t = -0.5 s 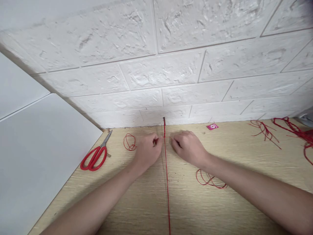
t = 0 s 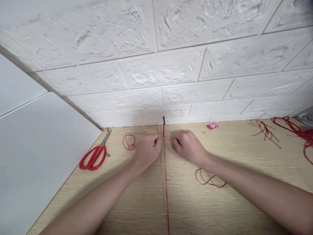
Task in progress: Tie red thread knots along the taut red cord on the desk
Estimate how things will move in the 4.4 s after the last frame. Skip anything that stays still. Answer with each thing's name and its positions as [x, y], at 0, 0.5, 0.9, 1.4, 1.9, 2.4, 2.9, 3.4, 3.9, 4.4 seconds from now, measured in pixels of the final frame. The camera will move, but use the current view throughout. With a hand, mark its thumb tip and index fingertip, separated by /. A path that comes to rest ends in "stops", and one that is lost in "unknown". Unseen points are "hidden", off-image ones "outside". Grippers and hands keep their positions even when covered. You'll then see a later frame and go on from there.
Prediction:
thin red knotting thread: [165, 136] [165, 136] [166, 136] [165, 137] [166, 137] [166, 137] [165, 137] [158, 137] [145, 152] [149, 160]
left hand: [160, 137]/[154, 147] [159, 138]/[154, 148] [163, 137]/[157, 148] [161, 137]/[161, 141] [163, 139]/[162, 142] [164, 139]/[162, 142] [155, 136]/[156, 132] [139, 155]/[137, 143] [138, 168]/[150, 145] [143, 161]/[142, 162]
right hand: [175, 138]/[177, 146] [175, 137]/[177, 146] [173, 139]/[177, 147] [174, 139]/[173, 139] [173, 140]/[174, 141] [173, 140]/[174, 141] [173, 140]/[173, 141] [175, 133]/[176, 136] [180, 124]/[183, 126] [182, 124]/[181, 126]

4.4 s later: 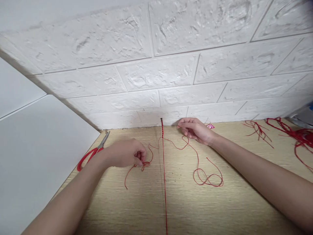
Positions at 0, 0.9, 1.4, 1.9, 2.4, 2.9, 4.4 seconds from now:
thin red knotting thread: [147, 161] [177, 174] [200, 167] [194, 168] [176, 147] [174, 146] [168, 156]
left hand: [142, 163]/[141, 163] [192, 224]/[195, 217] [218, 185]/[211, 181] [203, 169]/[196, 173] [172, 135]/[170, 141] [171, 135]/[169, 138] [160, 136]/[159, 147]
right hand: [179, 125]/[178, 127] [179, 126]/[178, 128] [179, 126]/[178, 128] [174, 130]/[176, 133] [180, 127]/[180, 133] [174, 144]/[177, 141] [171, 156]/[163, 151]

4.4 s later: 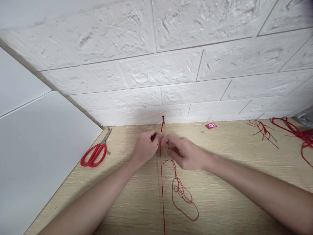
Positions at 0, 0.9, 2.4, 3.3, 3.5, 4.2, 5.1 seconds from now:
thin red knotting thread: [169, 153] [170, 157] [167, 144] [163, 141] stops
left hand: [161, 134]/[160, 144] [163, 133]/[157, 144] [160, 145]/[161, 143] [154, 130]/[151, 128] [154, 140]/[152, 141] [153, 133]/[152, 135] [139, 119]/[137, 123]
right hand: [172, 153]/[163, 148] [174, 152]/[175, 153] [172, 148]/[173, 149] [172, 145]/[173, 147] [172, 146]/[173, 146] [172, 144]/[173, 147] [171, 143]/[172, 146]

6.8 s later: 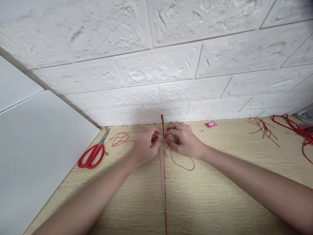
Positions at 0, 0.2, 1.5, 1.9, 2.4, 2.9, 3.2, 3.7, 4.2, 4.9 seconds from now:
left hand: [160, 139]/[160, 136] [161, 138]/[161, 136] [162, 141]/[161, 137] [161, 141]/[161, 135] [159, 139]/[161, 133] [161, 140]/[162, 132] [162, 140]/[163, 132] [159, 138]/[161, 132] [161, 139]/[160, 141] [157, 139]/[157, 141]
right hand: [169, 141]/[167, 139] [170, 138]/[169, 139] [188, 116]/[190, 119] [192, 117]/[195, 119] [199, 114]/[196, 124] [171, 138]/[166, 128] [171, 140]/[165, 132] [176, 141]/[172, 131] [169, 139]/[169, 141] [171, 138]/[174, 140]

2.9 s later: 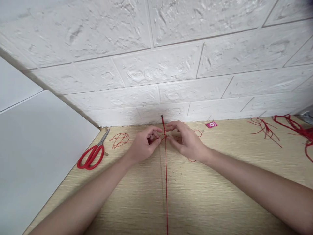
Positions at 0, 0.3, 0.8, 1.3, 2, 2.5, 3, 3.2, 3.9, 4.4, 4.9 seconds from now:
left hand: [161, 140]/[163, 133] [162, 141]/[163, 132] [160, 139]/[162, 133] [161, 140]/[161, 142] [157, 139]/[157, 142] [156, 138]/[150, 145] [158, 137]/[149, 147] [159, 137]/[150, 147] [156, 138]/[151, 148] [155, 137]/[150, 147] [156, 136]/[151, 143]
right hand: [172, 139]/[166, 128] [172, 140]/[165, 132] [177, 142]/[172, 132] [170, 140]/[169, 142] [172, 139]/[174, 141] [173, 138]/[176, 140] [173, 137]/[176, 141] [173, 137]/[176, 141] [173, 137]/[176, 141] [173, 136]/[180, 142] [171, 139]/[172, 139]

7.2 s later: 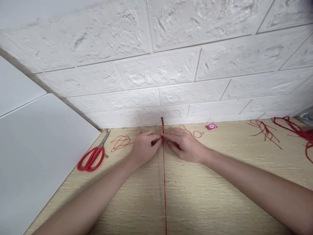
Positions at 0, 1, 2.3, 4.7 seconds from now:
thin red knotting thread: [163, 137] [165, 137] [165, 138] [190, 137]

